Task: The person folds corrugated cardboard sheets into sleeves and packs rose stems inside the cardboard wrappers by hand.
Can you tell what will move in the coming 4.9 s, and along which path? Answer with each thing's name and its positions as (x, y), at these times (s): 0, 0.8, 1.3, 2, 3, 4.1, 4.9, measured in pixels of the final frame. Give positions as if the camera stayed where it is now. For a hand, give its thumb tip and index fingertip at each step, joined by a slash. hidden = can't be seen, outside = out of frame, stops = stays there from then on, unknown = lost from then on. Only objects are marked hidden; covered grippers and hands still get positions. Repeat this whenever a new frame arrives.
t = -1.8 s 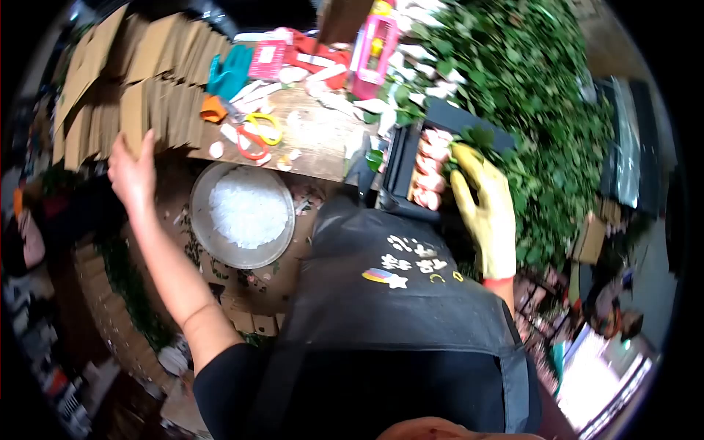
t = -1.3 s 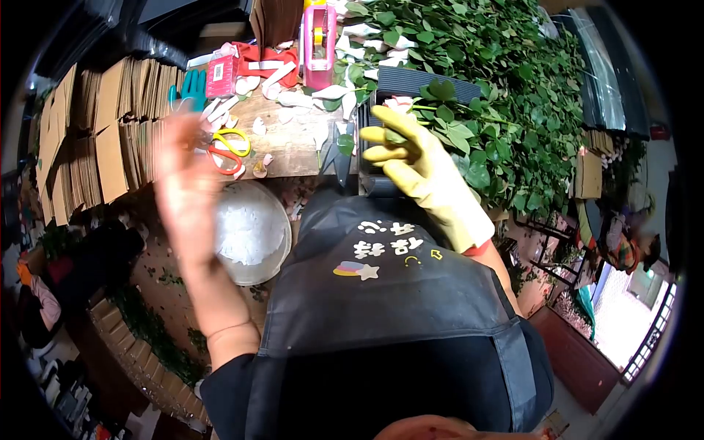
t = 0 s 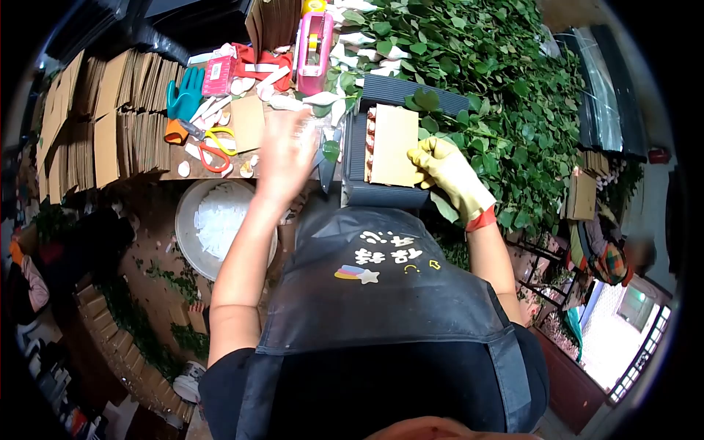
rose bundle in black corrugated wrapper: (396, 143) (398, 165) (401, 147) (405, 147) (396, 145) (389, 143) (390, 143)
small cardboard divider: (395, 145) (404, 150) (409, 123) (384, 117) hidden hidden hidden
black stapler: (327, 159) (327, 159) (327, 159) (327, 159) (321, 157) (314, 180) hidden
left hand: (316, 135)/(305, 109) (385, 179)/(391, 119) (389, 129)/(388, 112) (381, 173)/(400, 151) (317, 185)/(306, 155) (289, 184)/(291, 170) (301, 114)/(304, 105)
right hand: (410, 151)/(415, 157) (426, 222)/(423, 204) (420, 140)/(423, 138) (411, 117)/(400, 98) (413, 153)/(390, 132) stops

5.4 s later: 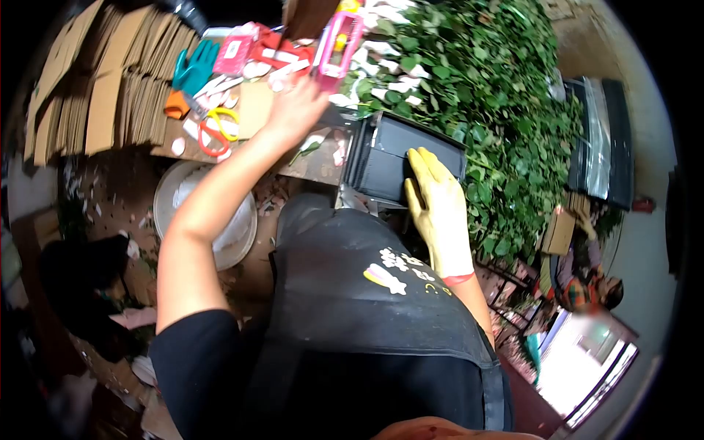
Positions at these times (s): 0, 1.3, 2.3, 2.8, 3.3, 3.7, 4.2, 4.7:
rose bundle in black corrugated wrapper: (405, 162) (417, 169) stops
black stapler: hidden (463, 204) (302, 119) (299, 123) (296, 128) stops
left hand: (314, 108)/(323, 93) (419, 192)/(435, 158) (305, 134)/(296, 109) (340, 53)/(326, 60) (361, 99)/(345, 103) (386, 171)/(352, 166) (337, 71)/(332, 82) (326, 80)/(321, 100)
right hand: (416, 182)/(416, 148) (455, 225)/(455, 210) (477, 208)/(484, 192) (435, 208)/(445, 181) (456, 220)/(466, 197) (459, 222)/(468, 197) (408, 194)/(403, 163) (326, 161)/(332, 165)

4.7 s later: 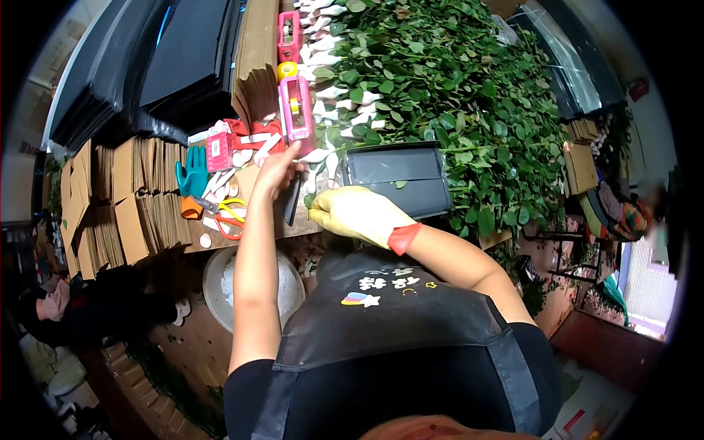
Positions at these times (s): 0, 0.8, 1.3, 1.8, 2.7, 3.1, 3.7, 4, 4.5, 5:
rose bundle in black corrugated wrapper: (396, 181) (408, 187) (424, 190) (445, 180) (455, 189) (570, 284) (585, 343) (567, 331) (558, 340) (498, 368)
left hand: (295, 145)/(300, 162) (438, 151)/(436, 148) (430, 151)/(445, 130) (332, 218)/(340, 227) (367, 147)/(415, 153) (597, 200)/(607, 206) (626, 287)/(615, 307) (590, 276)/(580, 297) (579, 289)/(568, 301) (473, 266)/(464, 267)
right hand: (313, 213)/(323, 214) (474, 211)/(457, 222) (433, 215)/(427, 221) (416, 249)/(400, 229) (541, 215)/(567, 202) (575, 316)/(569, 290) (588, 360)/(592, 339) (572, 335)/(577, 317) (534, 351)/(535, 336) (496, 383)/(488, 391)

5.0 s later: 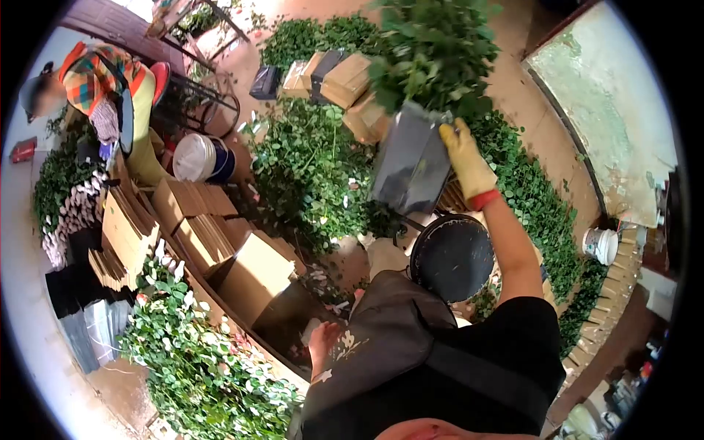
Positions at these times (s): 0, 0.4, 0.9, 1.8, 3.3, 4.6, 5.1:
rose bundle in black corrugated wrapper: (416, 157) (422, 127) (429, 126) (392, 176) hidden hidden hidden
large brown corrugated sheet: (259, 275) (259, 275) (259, 275) (256, 281) (234, 307) (233, 385) outside
left hand: (318, 325)/(326, 323) (329, 322)/(330, 320) (334, 331)/(335, 329) (345, 402)/(339, 399) (257, 336)/(250, 337) (260, 396)/(250, 394) outside/(303, 439)
right hand: (442, 129)/(459, 120) (438, 115)/(453, 108) (446, 118)/(454, 130) (277, 285)/(281, 263) (267, 296)/(264, 291) (196, 401)/(182, 413) outside

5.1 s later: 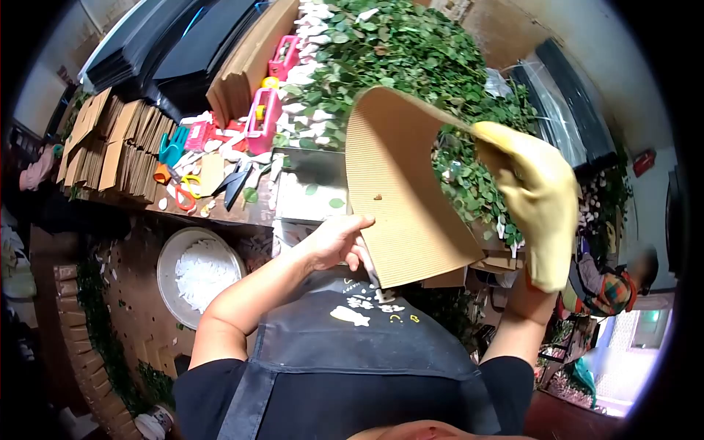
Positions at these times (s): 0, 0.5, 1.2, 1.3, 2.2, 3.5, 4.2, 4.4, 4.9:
large brown corrugated sheet: (401, 192) (306, 192) (316, 201) (310, 195) (324, 199) (318, 187) stops
left hand: (368, 215)/(380, 231) (277, 201)/(262, 210) (311, 219)/(313, 183) (310, 218)/(312, 182) (313, 219)/(315, 179) (128, 210)/(126, 211) (69, 167)/(83, 176) (71, 164)/(79, 169) (72, 197)/(79, 195)
right hand: (496, 161)/(487, 131) (298, 147)/(298, 143) (317, 164)/(320, 150) (305, 156)/(298, 124) (200, 168)/(195, 170) (311, 194)/(316, 201) stops

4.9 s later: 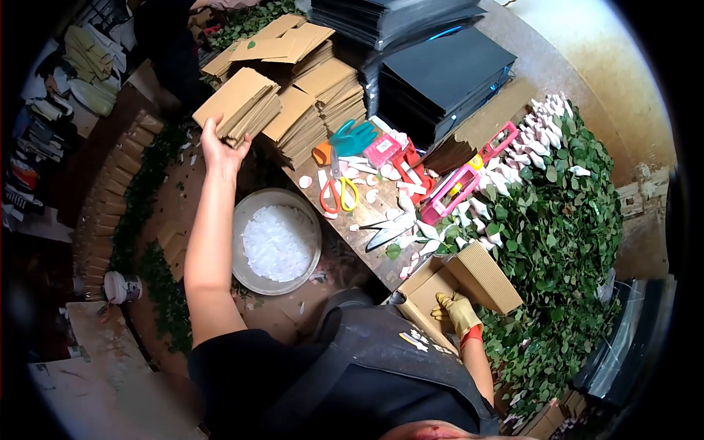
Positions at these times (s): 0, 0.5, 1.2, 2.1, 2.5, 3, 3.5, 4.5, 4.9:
stack of small cardboard dividers: (239, 106) (369, 190) (383, 200) stops
leafy rose stem with white bud sleeve: hidden hidden hidden hidden hidden (530, 236) (532, 293) (455, 341) (455, 341)
left hand: (218, 113)/(226, 113) (357, 197)/(337, 190) (369, 207)/(357, 205) (419, 301)/(429, 295) (420, 303)/(431, 295) (424, 302)/(430, 296) (425, 309)/(441, 292) (421, 307)/(428, 301) (421, 307)/(428, 301)
right hand: (441, 294)/(438, 299) (439, 294)/(436, 300) (438, 290)/(436, 305) (446, 310)/(446, 310) (499, 323)/(491, 309) (537, 263)/(536, 260) (548, 338)/(555, 322) (543, 249)/(548, 236) (548, 253)/(550, 249)

